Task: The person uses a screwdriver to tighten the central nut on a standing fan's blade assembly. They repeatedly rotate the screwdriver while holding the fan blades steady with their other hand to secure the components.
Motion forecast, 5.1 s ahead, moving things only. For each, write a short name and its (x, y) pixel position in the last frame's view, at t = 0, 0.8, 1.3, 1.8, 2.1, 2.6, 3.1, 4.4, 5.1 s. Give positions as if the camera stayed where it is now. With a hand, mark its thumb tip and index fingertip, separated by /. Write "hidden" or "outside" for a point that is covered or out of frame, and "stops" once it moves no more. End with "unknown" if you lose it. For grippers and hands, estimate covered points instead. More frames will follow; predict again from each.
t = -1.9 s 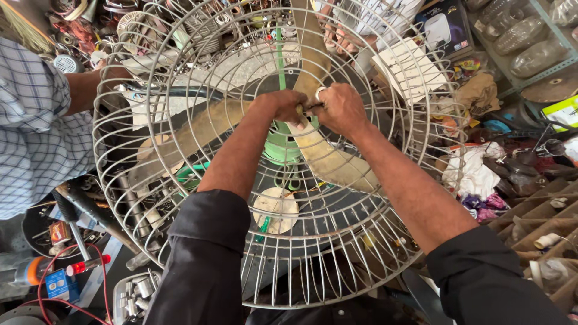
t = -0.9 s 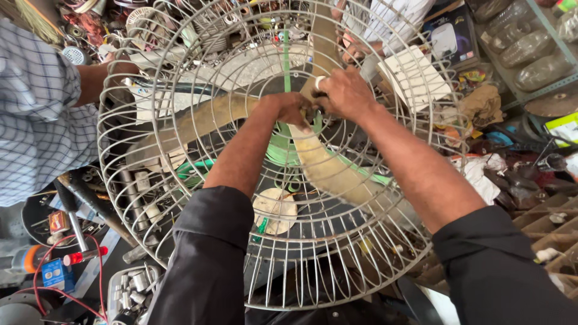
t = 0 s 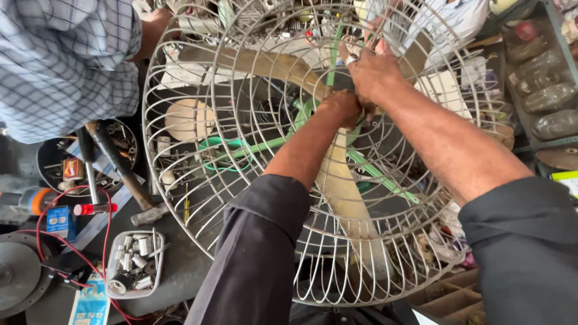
three-blade metal fan rotor: (340, 116) (339, 111) (336, 110) (351, 105) (344, 106) (338, 121) (342, 120) (338, 121) (337, 121)
small metal screwdriver: hidden hidden hidden (377, 93) (376, 96) (362, 111) (357, 110) (358, 109) (363, 106)
left hand: (346, 132)/(360, 116) (347, 132)/(356, 116) (348, 121)/(350, 104) (365, 110)/(358, 101) (360, 114)/(356, 98) (334, 131)/(348, 113) (341, 133)/(355, 113) (338, 132)/(347, 114) (337, 131)/(347, 114)
right hand: (368, 104)/(342, 42) (367, 81)/(340, 62) (377, 103)/(381, 79) (386, 92)/(379, 81) (386, 102)/(377, 94) (364, 117)/(362, 112) (363, 120)/(359, 115) (360, 117)/(359, 113) (363, 107)/(361, 102)

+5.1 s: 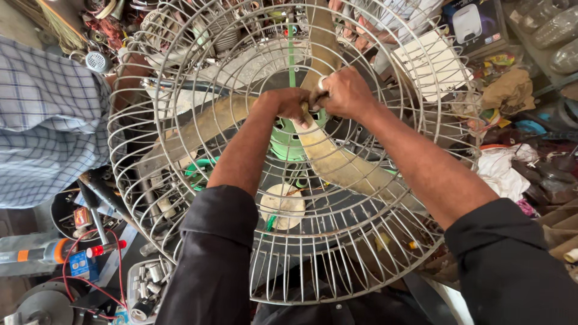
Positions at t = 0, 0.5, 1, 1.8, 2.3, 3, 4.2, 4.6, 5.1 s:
three-blade metal fan rotor: (303, 118) (304, 118) (305, 117) (279, 112) (271, 105) (283, 102) (294, 91) (294, 100) (300, 98)
left hand: (305, 129)/(313, 108) (304, 129)/(312, 110) (305, 129)/(315, 110) (303, 105)/(294, 91) (291, 105)/(270, 70) (301, 86)/(281, 72) (308, 80)/(302, 75) (316, 101)/(300, 69) (321, 93)/(315, 72)
right hand: (317, 101)/(314, 97) (320, 103)/(317, 99) (320, 102)/(320, 96) (298, 92)/(294, 88) (289, 86)/(290, 80) (274, 93)/(271, 90) unknown

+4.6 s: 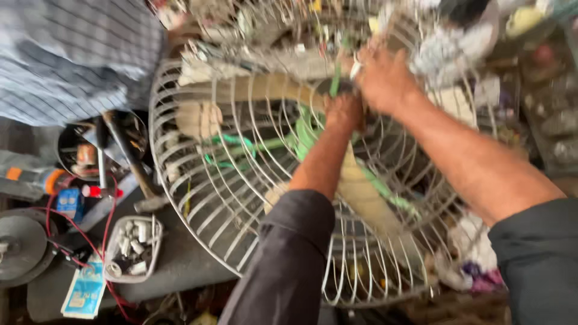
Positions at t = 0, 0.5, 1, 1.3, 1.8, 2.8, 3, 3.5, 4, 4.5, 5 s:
three-blade metal fan rotor: (343, 117) (349, 117) (344, 122) (335, 126) (343, 120) (360, 119) (354, 118) (348, 129) stops
small metal screwdriver: hidden hidden hidden hidden hidden (397, 109) (392, 106) (369, 121) (373, 118) (371, 120) (368, 116)
left hand: (364, 126)/(359, 91) (372, 120)/(371, 98) (363, 134)/(368, 111) (352, 138)/(357, 107) (359, 128)/(353, 115) (374, 120)/(364, 115) (374, 121)/(369, 112) (339, 143)/(356, 124) stops
right hand: (370, 89)/(347, 60) (353, 90)/(319, 76) (365, 110)/(324, 75) (382, 128)/(379, 81) (494, 256)/(500, 253) (405, 120)/(406, 97) (390, 107)/(386, 99) (373, 125)/(369, 118) (373, 124)/(372, 115) (373, 124)/(372, 118) (370, 126)/(367, 120)

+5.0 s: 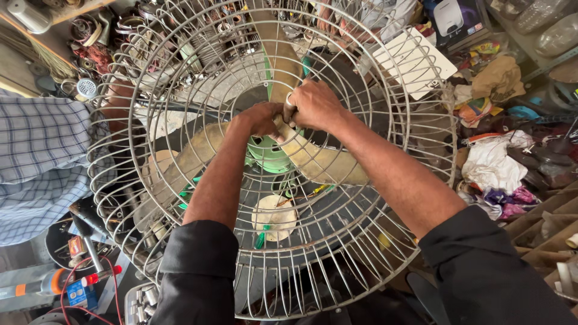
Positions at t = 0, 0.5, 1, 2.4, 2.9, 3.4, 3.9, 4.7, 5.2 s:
left hand: (280, 143)/(287, 121) (281, 144)/(288, 117) (280, 143)/(289, 118) (289, 120)/(292, 119) (287, 116)/(288, 117) (289, 117)/(288, 118) (294, 129)/(291, 119) (291, 123)/(257, 99) (293, 136)/(282, 108)
right hand: (296, 120)/(289, 116) (289, 117)/(288, 109) (290, 113)/(289, 106) (283, 106)/(279, 101) (288, 116)/(284, 113) (285, 119)/(286, 112) (291, 110)/(286, 105) (290, 105)/(287, 103) (292, 116)/(287, 105)

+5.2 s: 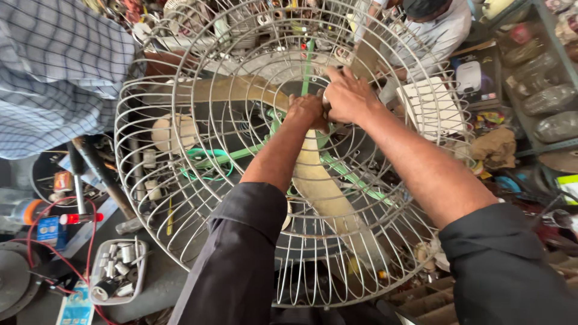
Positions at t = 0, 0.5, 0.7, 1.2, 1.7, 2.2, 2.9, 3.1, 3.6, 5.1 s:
three-blade metal fan rotor: (309, 119) (311, 117) (317, 116) (322, 118) (316, 117) (312, 120) (305, 115) (305, 111) (328, 109) (317, 117)
small metal screwdriver: hidden hidden hidden hidden hidden hidden hidden hidden (349, 88) (333, 115)
left hand: (327, 134)/(323, 105) (335, 127)/(326, 100) (336, 125)/(328, 102) (335, 127)/(329, 93) (336, 121)/(332, 100) (324, 125)/(325, 93) (329, 119)/(314, 114) (324, 107)/(316, 106) (335, 105)/(330, 99) (308, 136)/(321, 117)
right hand: (339, 114)/(337, 102) (331, 102)/(313, 50) (332, 99)/(306, 51) (343, 90)/(300, 55) (319, 80)/(287, 63) (425, 145)/(449, 106) (446, 235)/(449, 232) (492, 207)/(498, 204) (357, 96)/(354, 81) (333, 118)/(338, 113)

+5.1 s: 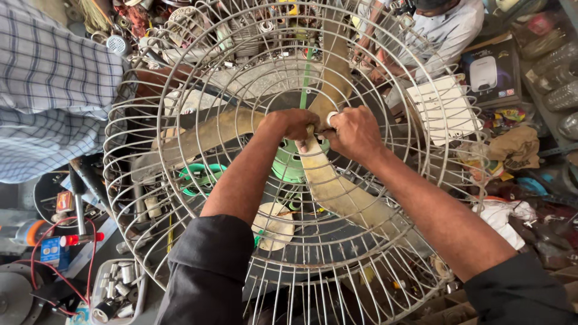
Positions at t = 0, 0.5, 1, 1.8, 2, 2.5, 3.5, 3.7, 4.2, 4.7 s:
small metal screwdriver: (324, 132) (316, 135) (319, 134) (321, 122) (319, 120) (324, 119) (331, 121) (328, 119) (329, 118) (322, 116)
left hand: (302, 153)/(316, 132) (305, 152)/(320, 130) (307, 151)/(322, 127) (306, 151)/(319, 133) (305, 151)/(319, 131) (306, 152)/(319, 132) (306, 151)/(321, 131) (313, 149)/(322, 129) (325, 138)/(321, 123) (325, 137)/(317, 116)
right hand: (324, 136)/(330, 130) (326, 135)/(326, 132) (318, 135)/(319, 133) (319, 120)/(323, 116) (322, 120)/(322, 115) (321, 121)/(321, 119) (326, 123)/(330, 117) (326, 123)/(330, 117) (324, 124)/(327, 117) (322, 119)/(322, 115)

